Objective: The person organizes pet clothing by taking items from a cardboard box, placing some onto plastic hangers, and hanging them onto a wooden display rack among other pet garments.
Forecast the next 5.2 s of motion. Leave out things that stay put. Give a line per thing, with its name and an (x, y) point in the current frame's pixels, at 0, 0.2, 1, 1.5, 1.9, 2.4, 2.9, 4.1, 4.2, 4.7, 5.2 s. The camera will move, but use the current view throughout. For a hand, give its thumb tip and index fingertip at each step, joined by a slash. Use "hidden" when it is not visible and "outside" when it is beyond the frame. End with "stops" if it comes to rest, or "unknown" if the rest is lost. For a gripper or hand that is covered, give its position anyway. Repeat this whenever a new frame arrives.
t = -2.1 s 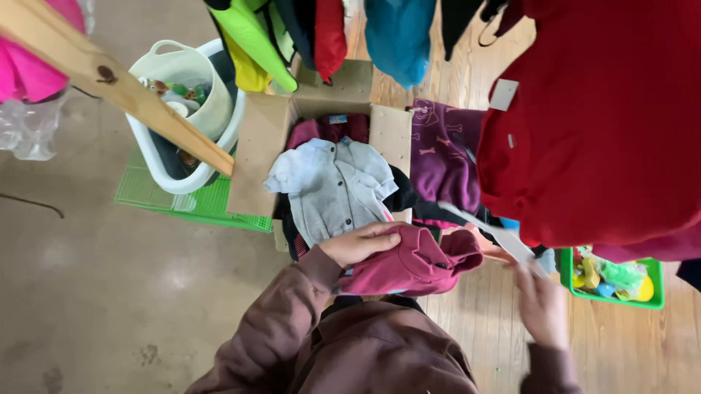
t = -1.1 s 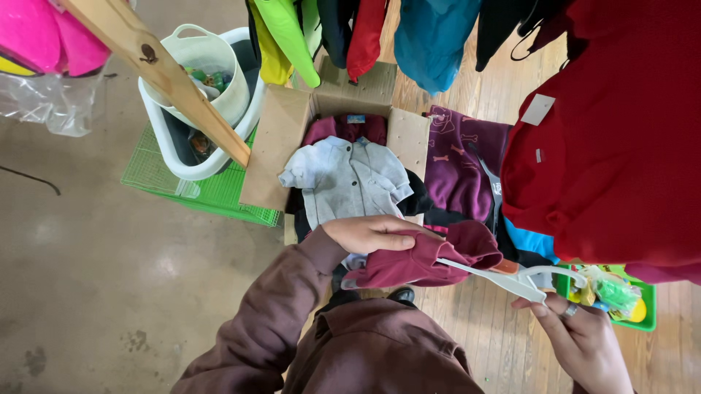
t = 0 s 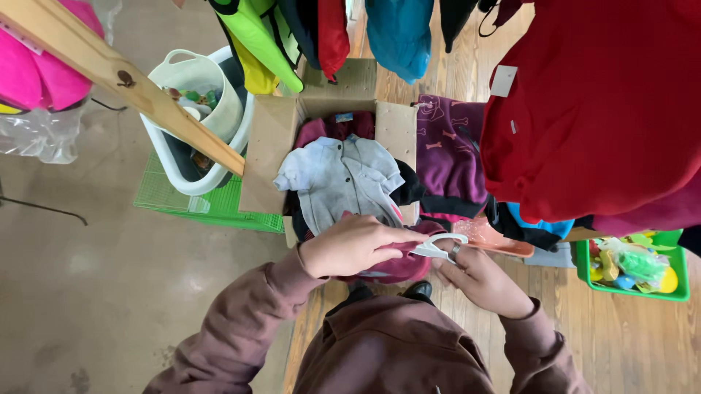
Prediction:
maroon GAP pet sweatshirt: (400, 260) (391, 262) (395, 253) (403, 249) (403, 248) (400, 249) (391, 235) (399, 244) (401, 244) (403, 218) (408, 178)
white plastic hanger: (432, 247) (426, 242) (404, 218) (403, 214) (397, 213) (393, 211) (388, 201) (397, 210) (403, 209) (422, 161) (435, 111)
left hand: (402, 253)/(426, 239) (401, 242)/(416, 233) (379, 228)/(386, 208) (379, 223)/(385, 207) (374, 225)/(382, 206) (371, 218)/(380, 202) (364, 209)/(371, 200) (368, 212)/(377, 211) (373, 213)/(379, 211) (386, 184)/(402, 148) (371, 128)/(376, 112)
right hand: (435, 261)/(430, 269) (431, 276)/(429, 284) (467, 275)/(492, 280) (470, 283)/(478, 278) (478, 282)/(483, 274) (477, 284)/(478, 274) (480, 266)/(481, 256) (471, 250)/(476, 236) (470, 242)/(471, 229) (440, 193)/(445, 174) (464, 149)/(458, 133)

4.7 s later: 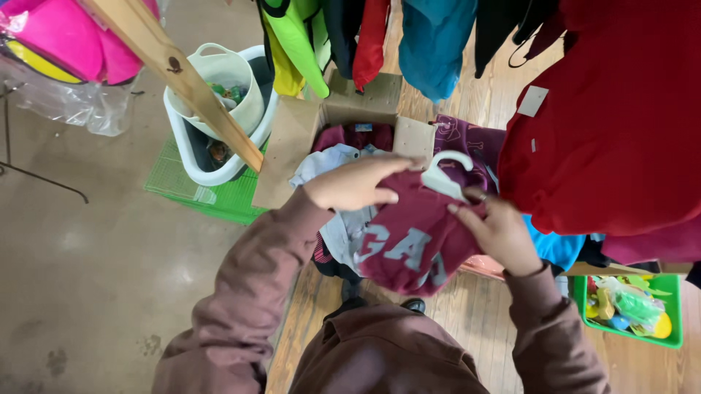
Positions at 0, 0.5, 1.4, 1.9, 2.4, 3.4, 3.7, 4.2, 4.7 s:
maroon GAP pet sweatshirt: (416, 232) (423, 193) (443, 179) (525, 91) (543, 103) (543, 120) (537, 102) (541, 106) (553, 111)
white plastic hanger: (440, 180) (459, 133) (485, 118) outside outside outside outside outside outside
left hand: (405, 197)/(424, 164) (395, 141)/(402, 127) (394, 92)/(404, 81) (420, 108)/(446, 88) (403, 124)/(421, 113) (391, 162)/(407, 160) (388, 165)/(402, 163) (366, 196)/(372, 195) (376, 219)/(375, 209)
right hand: (454, 212)/(460, 195) (481, 173)/(477, 157) (498, 175)/(507, 126) (652, 51)/outside (654, 75)/(696, 22) (650, 100)/outside (633, 102)/outside (651, 111)/outside (455, 261)/(446, 255)

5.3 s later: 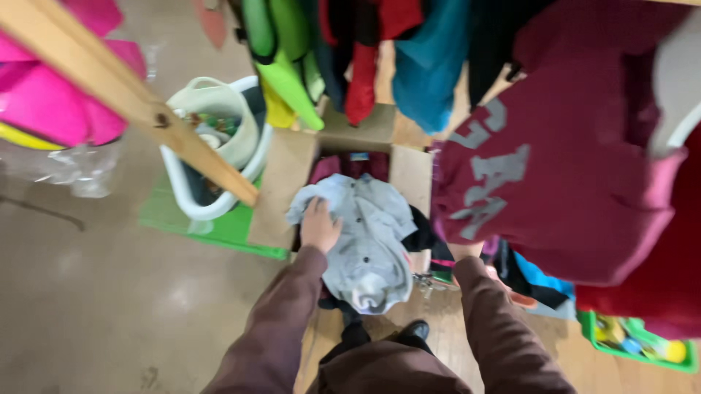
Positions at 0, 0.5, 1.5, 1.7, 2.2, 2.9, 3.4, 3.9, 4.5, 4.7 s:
gray buttoned pet shirt: (361, 239) (364, 241) (367, 253) (388, 285) (438, 314) (410, 328) (403, 312) (429, 343) (403, 339) (399, 335)
black plastic hanger: hidden hidden hidden hidden hidden hidden hidden (503, 327) (552, 354) (567, 352)
left hand: (340, 218)/(331, 201) (337, 195)/(336, 190) (339, 223)/(343, 198) (362, 277)/(370, 248) (395, 284)/(404, 272) (377, 311)/(389, 298) (365, 300)/(376, 286) (397, 327)/(416, 314) (393, 321)/(412, 318) (385, 313)/(404, 308)
right hand: (442, 213)/(447, 209) (387, 206)/(397, 189) (419, 195)/(421, 185) (435, 246)/(439, 239) (509, 303)/(494, 286) (522, 279)/(514, 280) (502, 279)/(506, 292) (516, 350)/(487, 354) (567, 368)/(543, 370) (584, 365)/(558, 369)

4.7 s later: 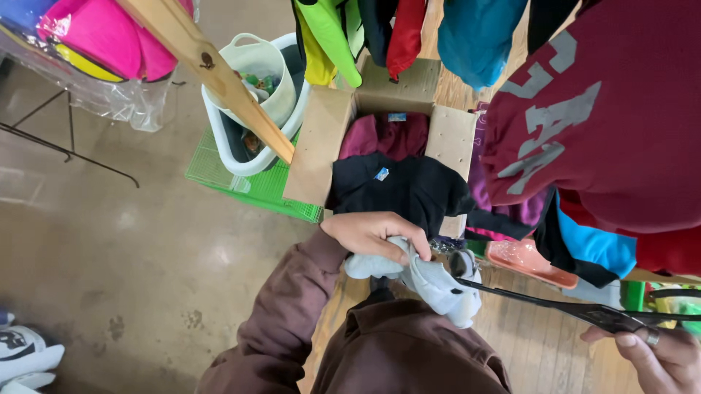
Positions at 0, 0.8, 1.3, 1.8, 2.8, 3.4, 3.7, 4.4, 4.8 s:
gray buttoned pet shirt: (422, 279) (419, 253) (416, 253) (425, 268) (452, 300) (442, 299) (454, 292) (463, 291) (461, 277)
black plastic hanger: (602, 317) (586, 300) (563, 308) (597, 318) (545, 330) (594, 323) (564, 314) (531, 298) (499, 263)
left hand: (410, 262)/(429, 260) (412, 212)/(425, 213) (404, 236)/(428, 229) (417, 246)/(429, 248) (407, 261)/(442, 271) (409, 278)/(418, 282) (407, 263)/(410, 268) (433, 274)/(438, 267) (440, 255)/(450, 247)
right hand: (621, 331)/(590, 334) (587, 314)/(581, 297) (574, 326)/(550, 310) (601, 336)/(587, 324) (525, 338)/(516, 304) (553, 341)/(544, 363) (553, 338)/(528, 328) (533, 331)/(576, 348) (507, 294)/(541, 311)

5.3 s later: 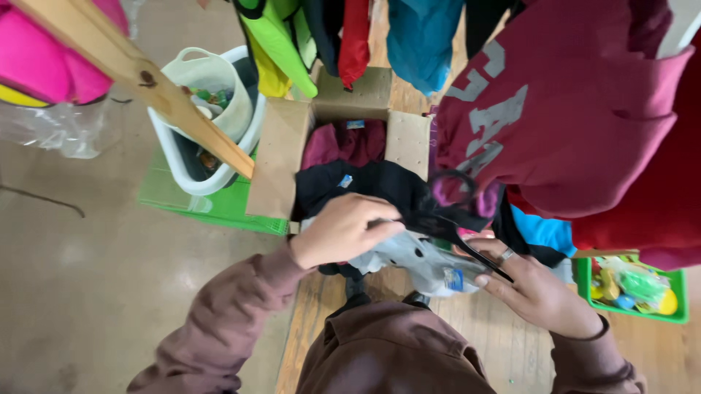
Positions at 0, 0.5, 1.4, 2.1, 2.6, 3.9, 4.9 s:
gray buttoned pet shirt: (416, 260) (395, 226) (364, 250) (385, 292) (355, 283) (375, 274) (385, 289)
black plastic hanger: (433, 224) (412, 172) (344, 197) (354, 239) (346, 230) (364, 216) (371, 257)
left hand: (403, 226)/(383, 234) (385, 176)/(379, 184) (310, 212)/(298, 230) (318, 259)/(306, 284) (310, 239)/(276, 255) (322, 229)/(295, 251) (331, 244)/(314, 262)
right hand: (479, 277)/(464, 251) (480, 227)/(483, 212) (447, 256)/(450, 249) (479, 301)/(479, 293) (448, 295)/(444, 286) (482, 287)/(477, 287) (451, 297)/(475, 303)

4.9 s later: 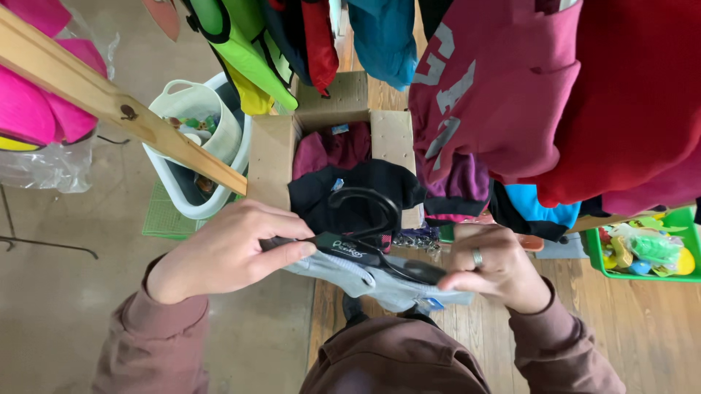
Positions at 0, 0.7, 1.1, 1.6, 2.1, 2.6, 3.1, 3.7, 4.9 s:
gray buttoned pet shirt: (367, 279) (415, 308) (400, 271) (399, 249) (389, 217) (372, 207) (367, 190) (419, 113) (412, 159)
black plastic hanger: (350, 250) (410, 290) (396, 236) (407, 215) (403, 158) (378, 136) (389, 94) outside outside
left hand: (306, 242)/(293, 261) (376, 282)/(383, 290) (370, 245)/(372, 248) (323, 223)/(340, 200) (327, 182)/(324, 190) (286, 172)/(299, 157) (281, 91)/(288, 81) (297, 70)/(313, 50) outside
right hand: (435, 279)/(462, 282) (448, 301)/(467, 294) (438, 263)/(438, 236) (446, 230)/(449, 223) (444, 187)/(470, 198) (443, 166)/(439, 160) (443, 184)/(437, 135) (518, 115)/(533, 35) (490, 111)/(507, 13)

